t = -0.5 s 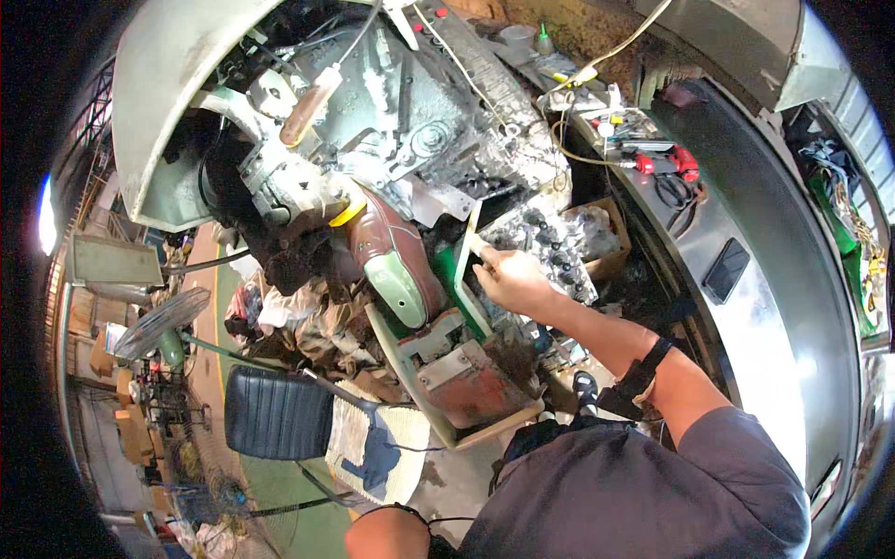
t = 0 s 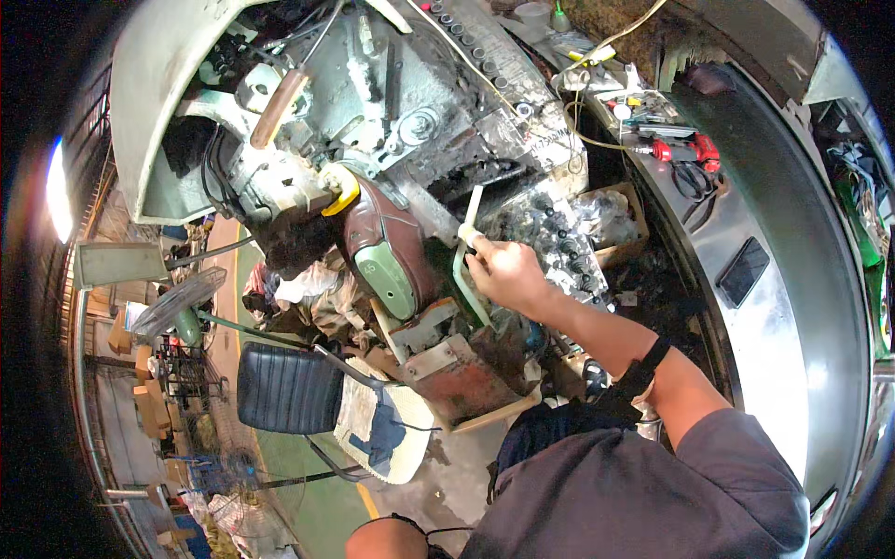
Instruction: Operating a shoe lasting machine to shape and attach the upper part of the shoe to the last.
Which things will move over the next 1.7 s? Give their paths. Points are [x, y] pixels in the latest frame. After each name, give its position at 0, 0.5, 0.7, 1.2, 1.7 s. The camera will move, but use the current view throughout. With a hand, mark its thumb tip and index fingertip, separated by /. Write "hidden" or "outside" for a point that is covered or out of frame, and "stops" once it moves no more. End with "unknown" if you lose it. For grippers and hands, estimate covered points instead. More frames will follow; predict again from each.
right hand: [474, 257]/[468, 233] [486, 255]/[487, 241] [487, 250]/[482, 229] [498, 251]/[501, 242] [494, 242]/[500, 208]

